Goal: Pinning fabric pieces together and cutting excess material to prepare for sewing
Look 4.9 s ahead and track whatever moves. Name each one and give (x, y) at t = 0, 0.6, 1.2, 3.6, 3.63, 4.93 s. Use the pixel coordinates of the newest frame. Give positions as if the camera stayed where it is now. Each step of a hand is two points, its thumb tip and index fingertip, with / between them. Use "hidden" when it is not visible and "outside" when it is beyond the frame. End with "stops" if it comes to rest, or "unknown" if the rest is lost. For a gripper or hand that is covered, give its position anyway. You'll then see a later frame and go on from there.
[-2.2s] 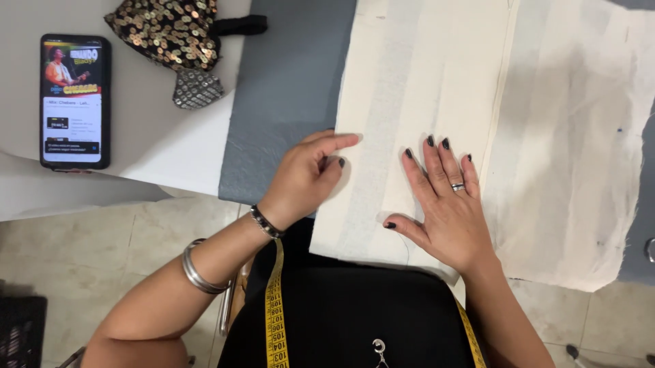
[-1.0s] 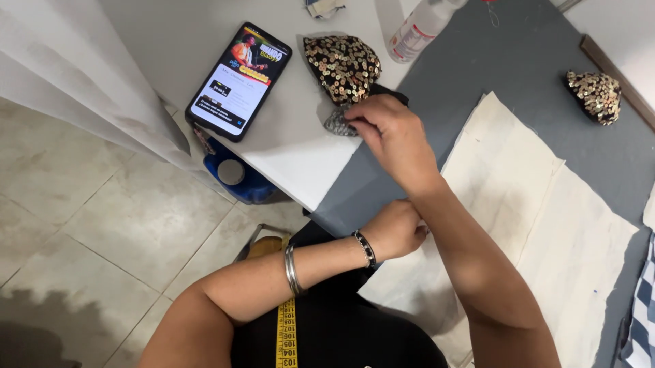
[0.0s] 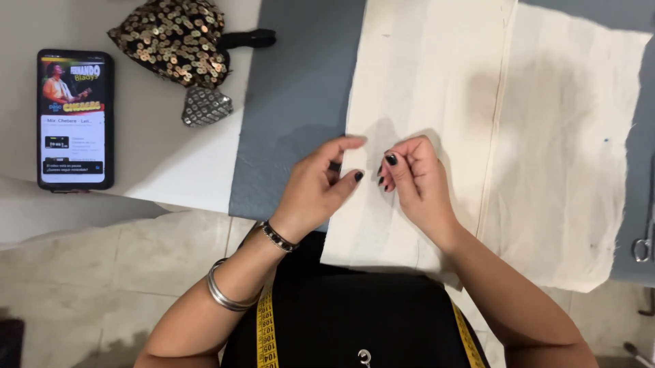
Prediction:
layered cream and blue-striped fabric: (491, 133) (498, 133) (502, 138) (479, 50) (475, 58) (458, 56)
sewing pin: (383, 164) (356, 173) (356, 164) (345, 69) stops
left hand: (353, 176)/(356, 139) (357, 175)/(347, 149) (356, 175)/(345, 153) (332, 129)/(348, 92) (332, 131)/(346, 93) (313, 160)/(303, 123)
right hand: (392, 153)/(394, 158) (372, 167)/(377, 164) (380, 168)/(383, 162) unknown

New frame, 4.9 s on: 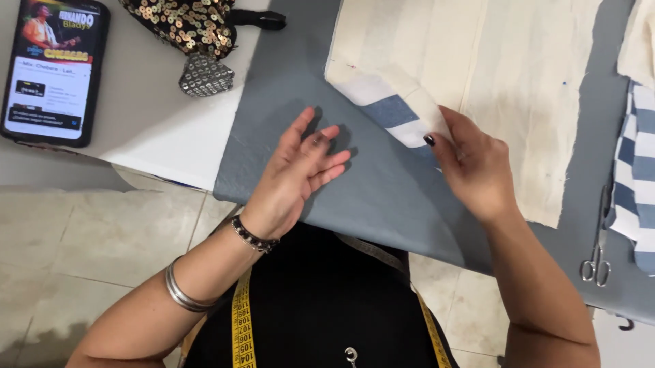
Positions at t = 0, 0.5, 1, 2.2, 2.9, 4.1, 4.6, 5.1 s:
layered cream and blue-striped fabric: (466, 66) (468, 62) (494, 64) (477, 61) (462, 61) (475, 47) (461, 45) (455, 44)
metal scissors: (600, 240) (600, 240) (600, 240) (591, 251) (626, 296) (511, 163) (521, 163) (525, 162)
left hand: (319, 143)/(309, 108) (376, 116)/(381, 71) (375, 87)/(368, 74) (371, 81)/(359, 80) (371, 82)/(365, 83) (373, 79)/(368, 81) stops
right hand: (435, 139)/(435, 114) (426, 153)/(423, 125) (472, 160)/(485, 120) (592, 273)/(599, 260) (595, 305)/(626, 300) (519, 204)/(551, 178) (521, 199)/(560, 181) (529, 197)/(566, 181)

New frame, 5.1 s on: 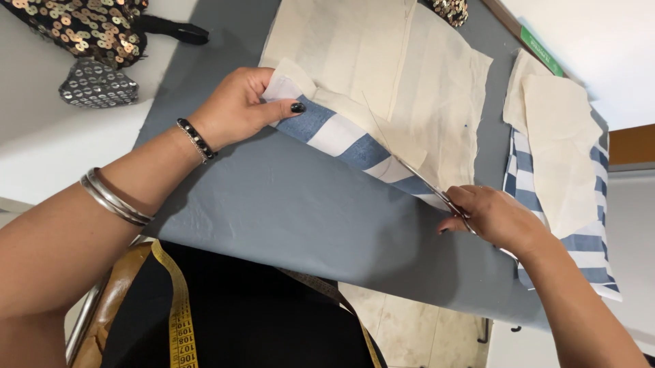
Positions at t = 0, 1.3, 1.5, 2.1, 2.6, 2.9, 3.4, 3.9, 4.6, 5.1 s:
layered cream and blue-striped fabric: (379, 87) (372, 87) (370, 84) (367, 87) (364, 85) (363, 85) (362, 82) (356, 82) (355, 81) (349, 78)
metal scissors: (438, 194) (417, 181) (421, 180) (415, 178) (413, 173) (413, 171) (400, 162) (401, 159) (394, 152) (382, 144)
right hand: (441, 226)/(469, 212) (412, 215)/(431, 193) (412, 211)/(433, 193) (413, 213)/(432, 192) (412, 206)/(430, 188) (411, 206)/(428, 188) (393, 195)/(419, 178) (396, 192)/(420, 173) (386, 182)/(415, 167) (377, 177)/(402, 162)

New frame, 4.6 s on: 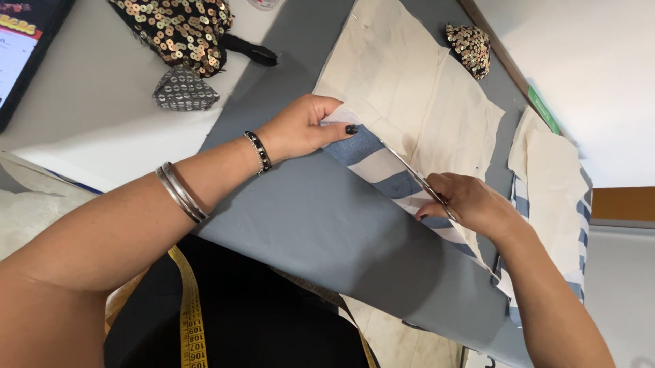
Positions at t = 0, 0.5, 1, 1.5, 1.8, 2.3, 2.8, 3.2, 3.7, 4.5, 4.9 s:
layered cream and blue-striped fabric: (409, 121) (408, 119) (408, 116) (408, 117) (408, 117) (407, 118) (408, 118) (408, 118) (409, 118) (414, 162) (412, 166)
metal scissors: (425, 185) (415, 176) (405, 167) (407, 167) (396, 157) (395, 156) (388, 150) (383, 145) (389, 142) (480, 284) (488, 285)
left hand: (355, 131)/(350, 133) (360, 129)/(356, 130) (359, 129)/(354, 132) (359, 126)/(353, 133) (357, 126)/(351, 134) (360, 127)/(350, 136) (357, 131)/(345, 139) (357, 133)/(342, 142) (357, 131)/(345, 140) (322, 225)/(336, 208) (341, 243)/(364, 241)
right hand: (416, 211)/(441, 201) (408, 206)/(430, 195) (400, 202)/(421, 185) (401, 200)/(423, 187) (391, 194)/(414, 176) (389, 192)/(410, 174) (385, 192)/(407, 175) (383, 189)/(405, 173) (388, 187)/(411, 173) (463, 300)/(476, 285) (483, 317)/(493, 303)

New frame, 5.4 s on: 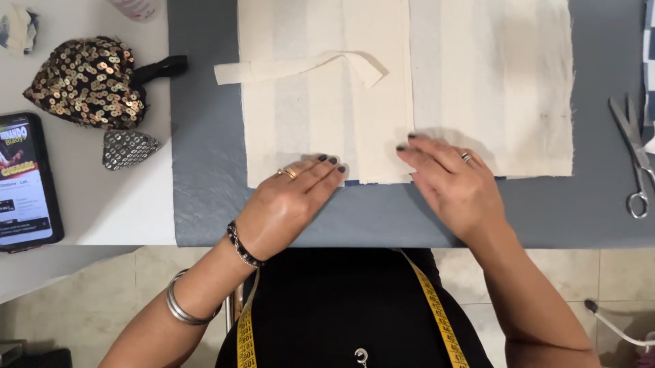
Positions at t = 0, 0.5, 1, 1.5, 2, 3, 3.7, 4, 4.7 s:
layered cream and blue-striped fabric: (405, 72) (403, 68) (405, 47) (405, 47) (405, 47) (404, 41) (391, 21) (379, 63) (379, 63)
left hand: (330, 184)/(342, 171) (321, 185)/(329, 178) (354, 164)/(369, 144) (376, 182)/(397, 137) (370, 188)/(395, 151) (371, 186)/(393, 150) (364, 200)/(389, 162) (355, 225)/(369, 180) (383, 232)/(375, 178)
right hand: (422, 163)/(406, 157) (409, 168)/(404, 165) (400, 177)/(405, 173) (383, 102)/(368, 57) outside outside outside unknown

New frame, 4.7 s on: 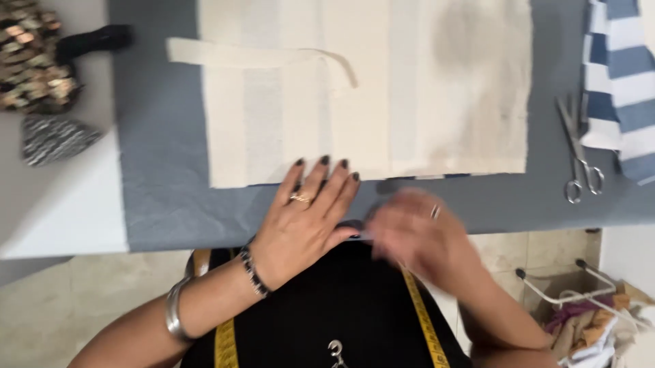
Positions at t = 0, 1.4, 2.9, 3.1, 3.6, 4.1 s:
small silver studded pincushion: (57, 139) (57, 139) (174, 187) (182, 194) (193, 185) (64, 126)
sewing pin: hidden hidden hidden hidden (210, 179) (272, 134)
left hand: (364, 231)/(357, 177) (360, 235)/(355, 183) (194, 180)/(164, 161) (200, 184)/(174, 176) (207, 180)/(178, 164) (82, 135)/(35, 111)
right hand: (370, 213)/(363, 194) (346, 216)/(343, 148) (178, 179)/(175, 171) (194, 187)/(196, 181) (214, 179)/(219, 172) (281, 127)/(279, 128)

